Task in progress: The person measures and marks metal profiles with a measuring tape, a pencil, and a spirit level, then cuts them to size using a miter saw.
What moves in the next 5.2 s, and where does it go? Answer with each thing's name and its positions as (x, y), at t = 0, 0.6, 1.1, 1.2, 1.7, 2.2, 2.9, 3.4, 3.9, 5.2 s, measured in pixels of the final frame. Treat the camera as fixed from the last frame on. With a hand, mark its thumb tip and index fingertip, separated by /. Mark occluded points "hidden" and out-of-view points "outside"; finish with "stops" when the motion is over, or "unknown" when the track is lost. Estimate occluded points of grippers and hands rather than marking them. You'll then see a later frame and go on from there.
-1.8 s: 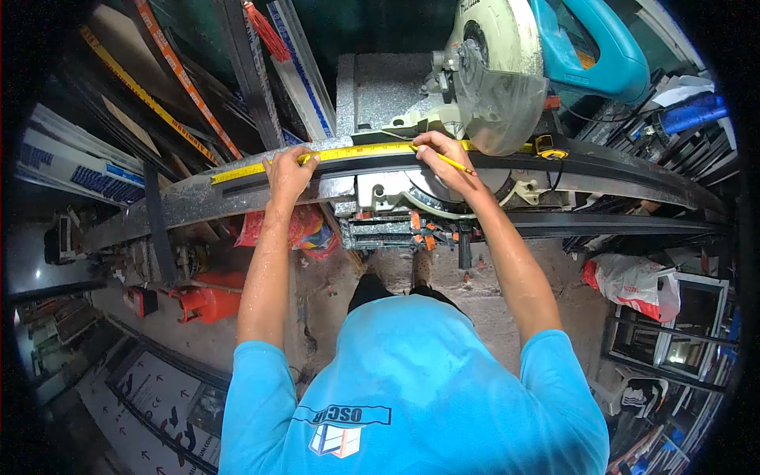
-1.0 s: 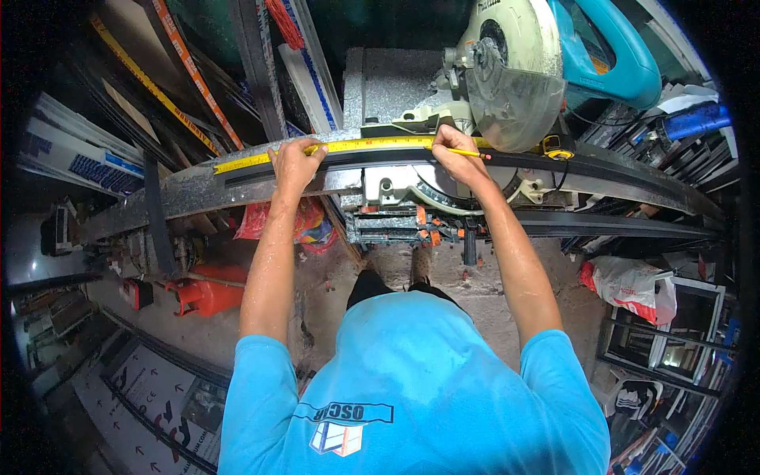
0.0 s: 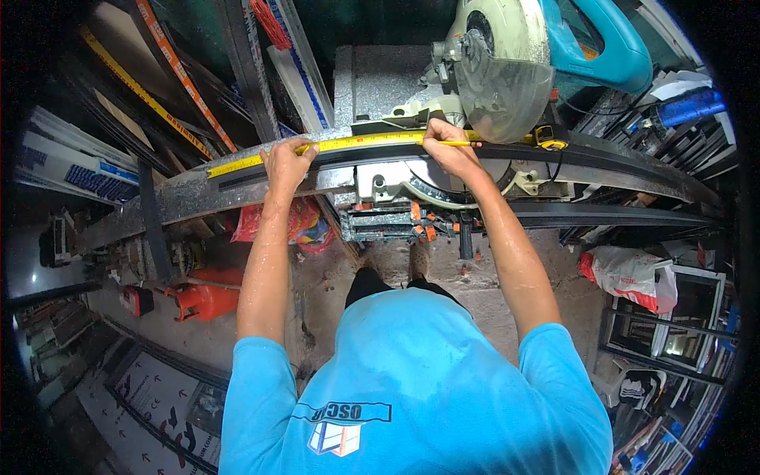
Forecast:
yellow tape measure: (378, 139) (387, 138) (408, 134) (413, 133) (544, 240) (552, 236) hidden hidden hidden hidden
yellow pencil: (456, 144) (511, 180) (537, 138) (535, 141) (590, 256) (555, 249) (573, 261) (540, 148) (545, 151) (614, 161)
short dark metal profile with orange film: (340, 157) (340, 157) (340, 157) (340, 157) (340, 157) (350, 152) (346, 150) (351, 151) stops
long dark metal profile: (594, 160) (594, 160) (594, 160) (594, 160) (594, 160) (598, 159) (597, 156) (600, 158) (596, 162) (656, 139)
miter saw with teal handle: (518, 53) (518, 53) (518, 53) (518, 53) (518, 53) (518, 53) (518, 53) (518, 53) (518, 53) (507, 102)
left hand: (316, 148)/(310, 145) (317, 148)/(311, 145) (312, 144)/(306, 141) (318, 142)/(312, 138) (436, 284)/(453, 279) (353, 160)/(342, 137) (383, 151)/(345, 120) (376, 154)/(349, 121) (373, 156)/(349, 139) (377, 156)/(351, 137)
right hand: (427, 140)/(431, 142) (477, 162)/(471, 156) (533, 130)/(559, 114) (531, 133)/(556, 118) (574, 234)/(601, 228) (539, 235)/(561, 237) (568, 240)/(581, 242) (527, 133)/(539, 142) (536, 137)/(552, 140) (568, 115)/(586, 103)

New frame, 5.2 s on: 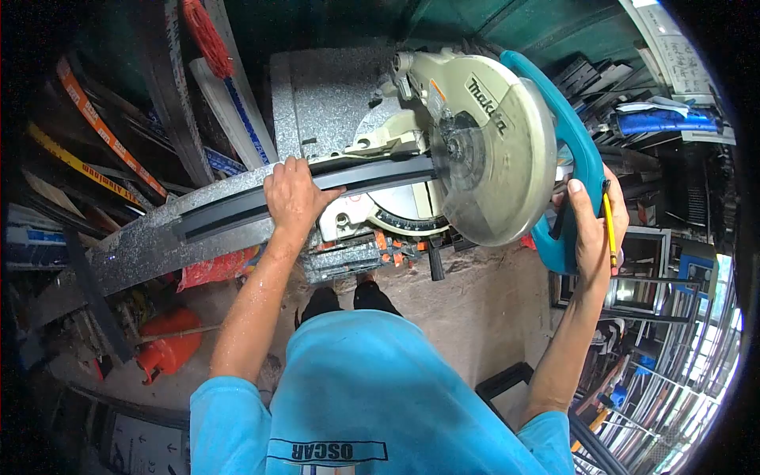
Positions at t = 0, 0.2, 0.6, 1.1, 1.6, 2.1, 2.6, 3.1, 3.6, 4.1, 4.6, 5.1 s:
yellow pencil: (609, 226) (607, 230) (605, 230) (604, 233) (602, 234) (599, 233) (621, 245) (643, 209) (614, 235) (610, 237) (598, 243) (567, 254)
long dark metal profile: (629, 172) hidden hidden hidden hidden (628, 181) (637, 201) stops
miter saw with teal handle: (499, 142) (499, 144) (499, 146) (498, 147) (498, 150) (495, 148) (497, 149) (507, 140) (499, 152) (496, 154) (502, 164) (508, 171)
right hand: (574, 179)/(586, 158) (572, 182)/(583, 162) (572, 184)/(581, 162) (571, 186)/(580, 163) (571, 188)/(580, 164) (572, 187)/(583, 163) (612, 180)/(579, 163) (623, 152)/(582, 174) (609, 178)/(567, 191) (605, 182)/(567, 191) (597, 190)/(561, 193) (577, 211)/(549, 200)

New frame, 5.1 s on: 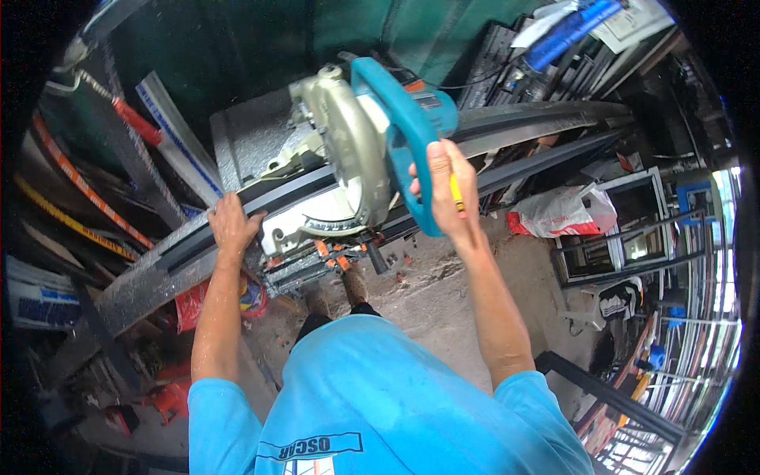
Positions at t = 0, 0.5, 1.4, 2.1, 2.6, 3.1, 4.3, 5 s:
yellow pencil: (456, 192) (438, 205) (433, 212) (421, 53) (427, 132) (429, 140) (481, 126) hidden
short dark metal profile with orange film: (249, 213) (251, 211) (248, 211) (254, 206) (242, 207) (253, 208) (248, 215) (256, 243)
long dark metal profile: (511, 119) (511, 119) (511, 119) (511, 119) (527, 143) (517, 128) (478, 126) (508, 142)
miter saw with teal handle: (366, 140) (377, 145) (371, 152) (374, 115) (363, 65) stops
left hand: (260, 215)/(237, 198) (260, 215)/(238, 198) (260, 214)/(237, 200) (262, 214)/(237, 198) (257, 216)/(232, 197) (253, 218)/(232, 201) (259, 215)/(235, 203) (253, 233)/(251, 231)
right hand: (435, 143)/(417, 150) (434, 165)/(422, 171) (429, 174)/(419, 183) (415, 47)/(405, 88) (433, 123)/(434, 118) (433, 143)/(431, 135) (476, 122)/(477, 117) (324, 236)/(323, 236)

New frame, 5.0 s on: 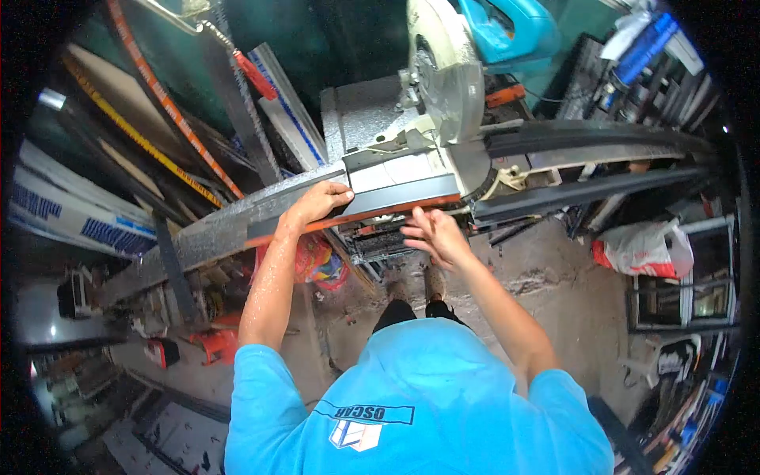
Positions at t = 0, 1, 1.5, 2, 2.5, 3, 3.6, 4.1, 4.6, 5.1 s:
yellow pencil: hidden (500, 279) (542, 175) (530, 158) (524, 166) stops
short dark metal profile with orange film: (351, 207) (360, 174) (363, 170) (360, 172) (373, 167) stops
left hand: (351, 196)/(349, 196) (356, 185)/(368, 158) (360, 183)/(370, 154) (377, 182)/(386, 152) (376, 179)/(391, 148) (380, 177)/(386, 149) (373, 179)/(387, 151) (376, 176)/(389, 149) stops
right hand: (419, 209)/(418, 211) (482, 268)/(477, 276) (534, 169)/(535, 170) (526, 160)/(528, 158) (412, 202)/(423, 181) (413, 190)/(426, 172) stops

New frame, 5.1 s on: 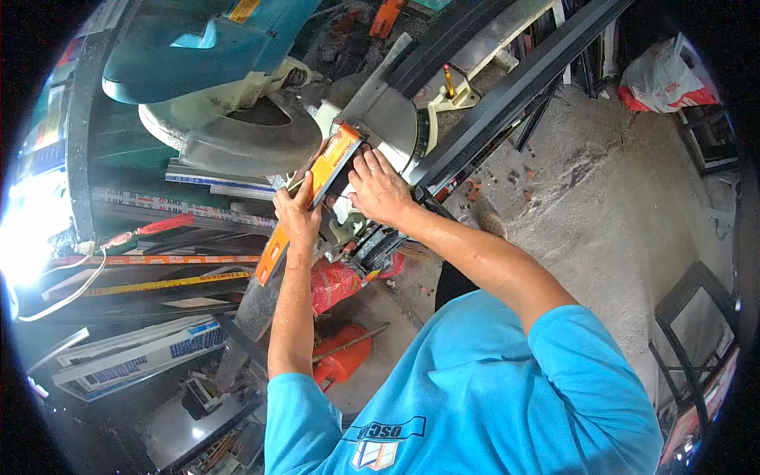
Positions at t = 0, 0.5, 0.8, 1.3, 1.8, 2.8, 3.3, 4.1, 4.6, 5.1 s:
short dark metal profile with orange film: (309, 196) (308, 197) (308, 196) (308, 197) (307, 197) (302, 202) (299, 208) (296, 218) stops
miter saw with teal handle: (220, 95) (220, 95) (220, 95) (220, 95) (220, 95) (220, 95) (220, 95) (234, 110) (254, 110) (291, 133)
right hand: (350, 197)/(355, 168) (351, 197)/(355, 168) (350, 197)/(355, 168) (350, 197)/(355, 169) (350, 195)/(356, 171) (368, 248)/(378, 235) unknown

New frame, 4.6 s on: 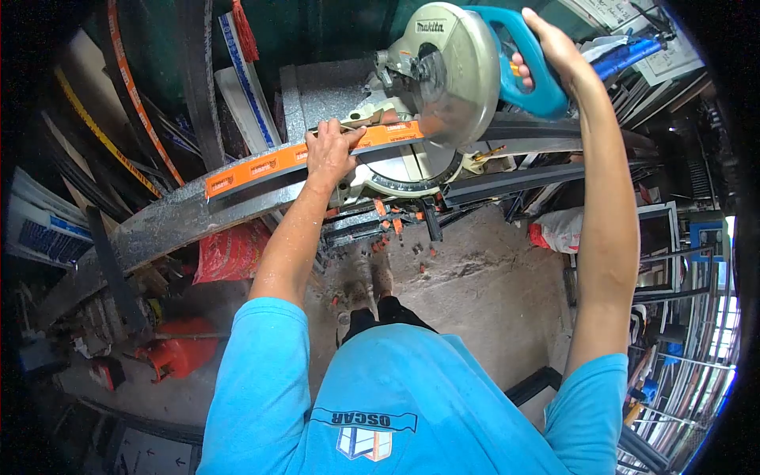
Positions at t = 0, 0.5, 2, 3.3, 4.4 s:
short dark metal profile with orange film: (311, 153) (311, 154) (313, 154) (312, 152) (244, 130)
miter saw with teal handle: (457, 71) (454, 102) (454, 107) (454, 107) (459, 89)
left hand: (354, 157)/(362, 128) (350, 156)/(363, 130) (350, 159)/(363, 130) (348, 157)/(362, 129) (255, 135)/(238, 96)
right hand: (523, 10)/(512, 45) (534, 73)/(511, 97) (535, 85)/(511, 105) (532, 92)/(510, 110) (529, 18)/(512, 52)

